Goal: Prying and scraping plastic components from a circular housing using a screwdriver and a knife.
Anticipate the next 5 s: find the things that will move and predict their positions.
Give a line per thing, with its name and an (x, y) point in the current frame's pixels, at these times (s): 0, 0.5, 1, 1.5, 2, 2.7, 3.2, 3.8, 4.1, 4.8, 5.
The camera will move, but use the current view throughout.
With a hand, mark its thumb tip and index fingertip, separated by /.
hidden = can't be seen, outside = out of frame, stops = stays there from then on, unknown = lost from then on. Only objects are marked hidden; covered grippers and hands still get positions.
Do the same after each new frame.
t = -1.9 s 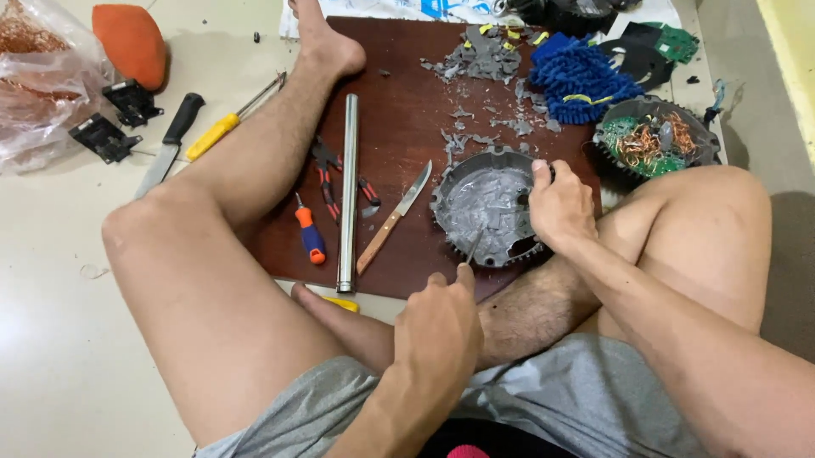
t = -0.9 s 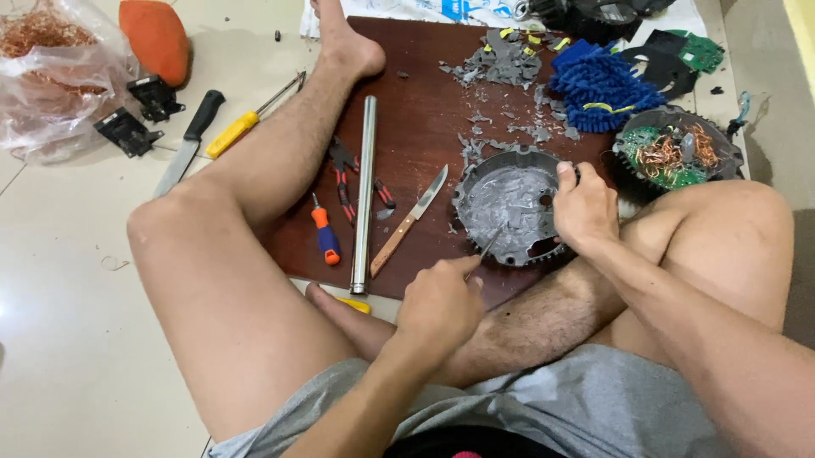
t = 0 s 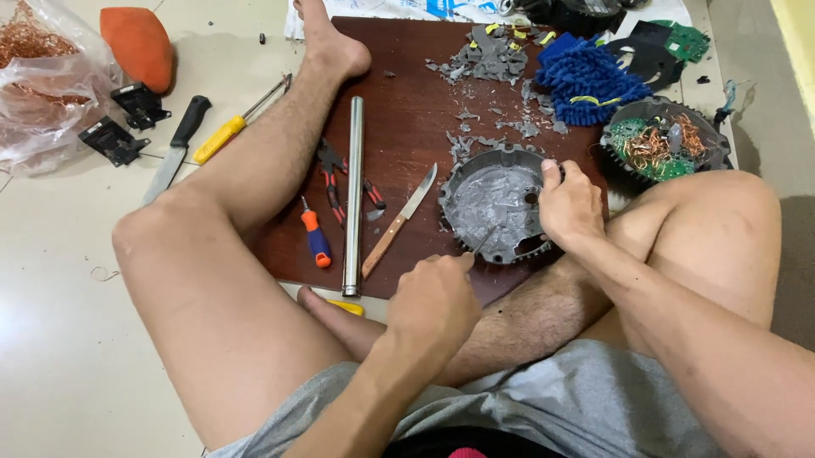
round dark housing with gray residue: (502, 205) (504, 213) (506, 209) (506, 220) (507, 226) (501, 223) (500, 222) (500, 228) (495, 227) (486, 227) (487, 226)
screwdriver with dark blue handle: (474, 251) (474, 254) (477, 252) (463, 256) (454, 237) (459, 247) (457, 246) (465, 236) (468, 237) (484, 244) (486, 246)
left hand: (458, 283)/(471, 265) (466, 287)/(472, 268) (467, 278)/(470, 263) (449, 276)/(461, 264) (429, 247)/(445, 251) (439, 288)/(448, 262) (440, 276)/(455, 269) (444, 266)/(447, 259) (443, 267)/(450, 265) (473, 281)/(476, 296) (489, 262)/(480, 272)
right hand: (553, 163)/(558, 170) (552, 170)/(557, 176) (553, 170)/(564, 173) (538, 166)/(542, 170) (531, 173)/(538, 175) (531, 172)/(536, 177) (530, 175)/(537, 180) (531, 182)/(536, 186) (526, 182)/(533, 185) (531, 187)/(537, 193) (534, 188)/(540, 197)

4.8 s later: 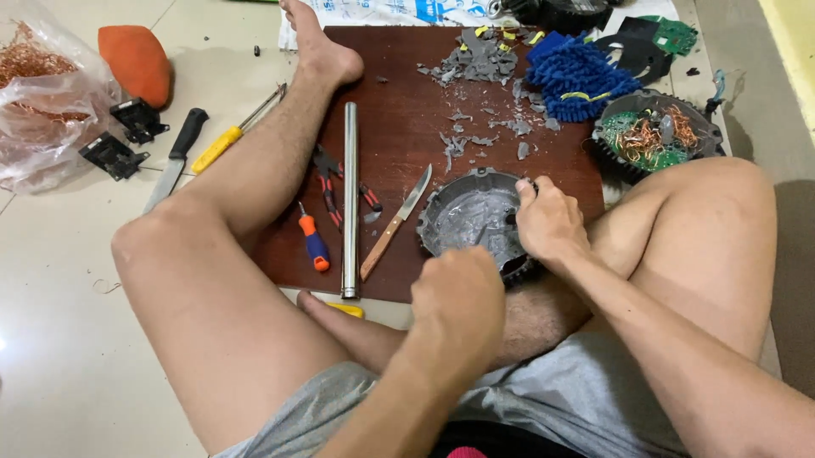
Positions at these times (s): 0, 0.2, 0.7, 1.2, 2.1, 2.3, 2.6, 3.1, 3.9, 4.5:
screwdriver with dark blue handle: (478, 243) (480, 245) (471, 235) (477, 259) (491, 262) (488, 260) (487, 260) (488, 261) (477, 256) (480, 263)
left hand: (466, 280)/(471, 295) (483, 261)/(474, 271) (455, 248)/(465, 242) (456, 291)/(470, 280) (500, 303)/(482, 296) (486, 311)/(475, 269) (485, 312)/(474, 288) (496, 307)/(486, 300) (455, 300)/(465, 266) (465, 307)/(470, 295)
right hand: (524, 185)/(531, 192) (527, 187)/(534, 195) (527, 184)/(529, 190) (522, 172)/(557, 180) (521, 173)/(525, 204) (527, 173)/(523, 211) (526, 174)/(526, 206) (531, 176)/(529, 209) (529, 174)/(530, 195) (530, 171)/(534, 188)

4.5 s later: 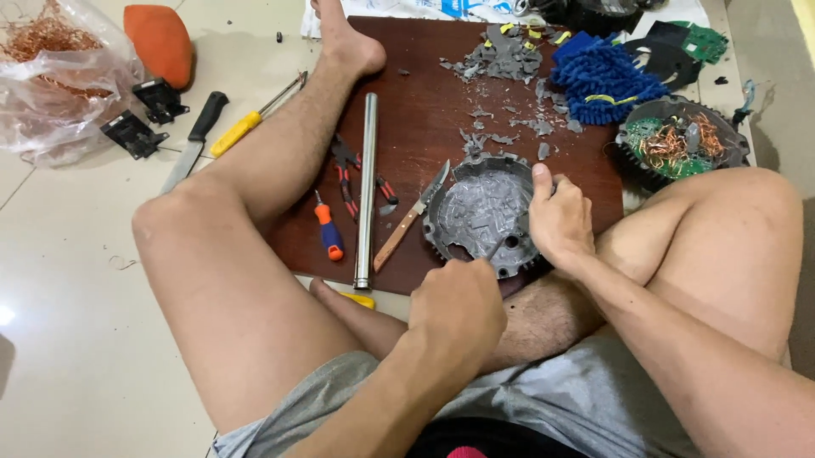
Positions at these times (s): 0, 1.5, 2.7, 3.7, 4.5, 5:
screwdriver with dark blue handle: (489, 258) (491, 256) (485, 233) (480, 221) stops
left hand: (472, 302)/(477, 290) (476, 306)/(480, 269) (486, 279)/(477, 262) (463, 267)/(471, 242) (472, 266)/(472, 238) (459, 253)/(465, 237)

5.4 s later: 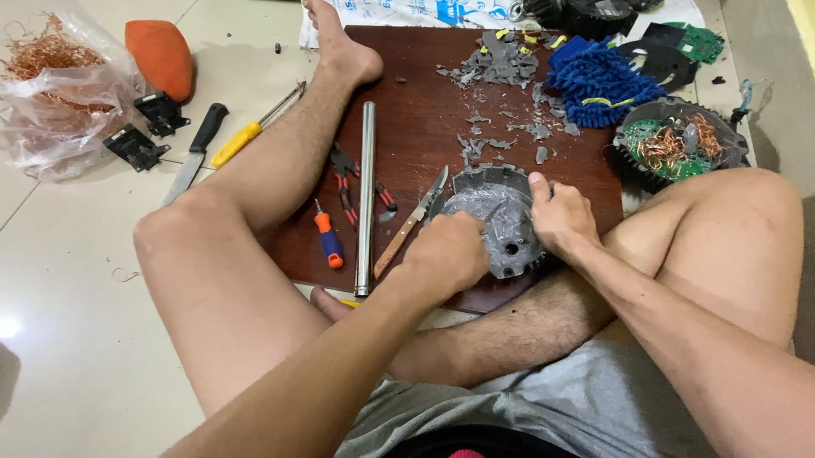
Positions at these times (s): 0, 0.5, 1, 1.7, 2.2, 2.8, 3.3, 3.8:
round dark housing with gray residue: (490, 221) (484, 228) (477, 228) (473, 235) (481, 227) stops
screwdriver with dark blue handle: (485, 223) (472, 233) (485, 231) (464, 252) (464, 225) (470, 221) (455, 224) (469, 242)
left hand: (475, 245)/(476, 245) (449, 261)/(450, 270) (478, 270)/(479, 276) (453, 254)/(456, 247) (471, 259)/(468, 247) (467, 260)/(471, 240) (442, 244)/(453, 236) (452, 269)/(466, 256)
right hand: (535, 178)/(538, 198) (526, 180)/(534, 196) (526, 180)/(533, 199) (512, 184)/(520, 196) (529, 179)/(537, 191) stops

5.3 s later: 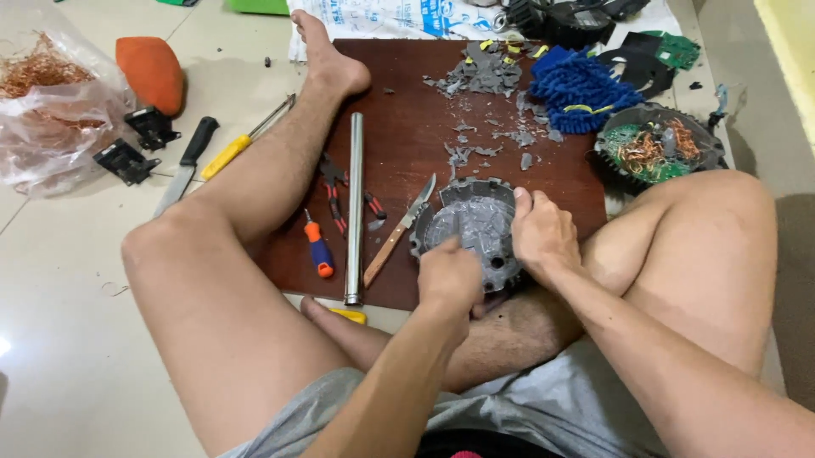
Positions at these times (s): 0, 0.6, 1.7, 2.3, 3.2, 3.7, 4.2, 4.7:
round dark housing with gray residue: (474, 235) (482, 232) (493, 222) (490, 222) (489, 223) (487, 218) (516, 194) (518, 196)
screwdriver with dark blue handle: (456, 234) (489, 260) (457, 250) (438, 247) (433, 253) (442, 263) (492, 262) (478, 262)
left hand: (460, 259)/(460, 241) (477, 286)/(487, 269) (439, 286)/(451, 260) (431, 264)/(439, 251) (424, 282)/(434, 273) (436, 304)/(439, 273) (482, 281)/(486, 269) (465, 288)/(470, 271)
right hand: (524, 190)/(528, 199) (533, 186)/(536, 196) (538, 176)/(549, 181) (537, 178)/(542, 184) (536, 181)/(537, 186) (534, 182)/(540, 183) (564, 160)/(576, 157) (561, 181)/(580, 169)

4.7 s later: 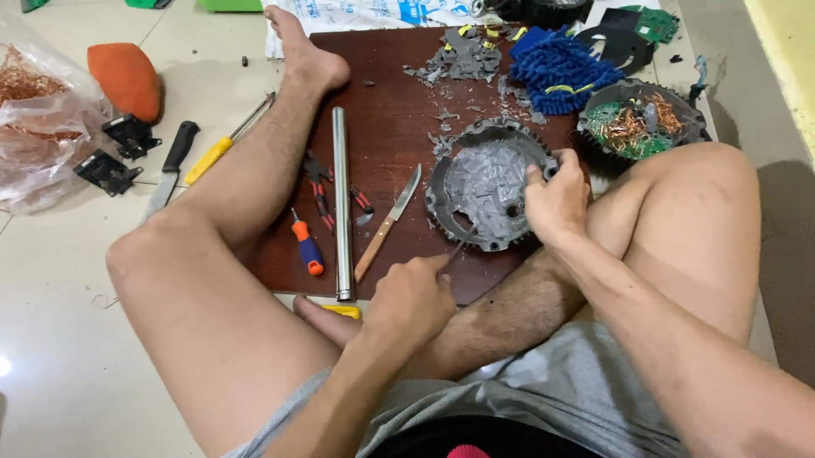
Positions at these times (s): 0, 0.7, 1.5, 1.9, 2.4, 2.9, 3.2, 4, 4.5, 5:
round dark housing with gray residue: (492, 186) (490, 183) (490, 186) (490, 186) (487, 190) (485, 192) (480, 192) (477, 197) (460, 215) (474, 196)
screwdriver with dark blue handle: (452, 254) (449, 244) (447, 242) (447, 244) (449, 244) (458, 251) (449, 255) (458, 268) (434, 259) (445, 267)
left hand: (440, 281)/(446, 264) (430, 282)/(434, 264) (424, 283)/(432, 277) (420, 282)/(432, 272) (429, 280)/(433, 283) (439, 279)/(440, 273) (438, 279)/(441, 277) (440, 306)/(452, 290) (394, 282)/(392, 281) (429, 303)/(435, 283)
right hand: (533, 169)/(552, 155) (534, 174)/(547, 154) (536, 176)/(548, 157) (537, 176)/(549, 158) (532, 181)/(547, 164) (528, 180)/(542, 161) (523, 176)/(531, 150) (516, 174)/(525, 153) (490, 187)/(499, 165) (517, 176)/(527, 158)

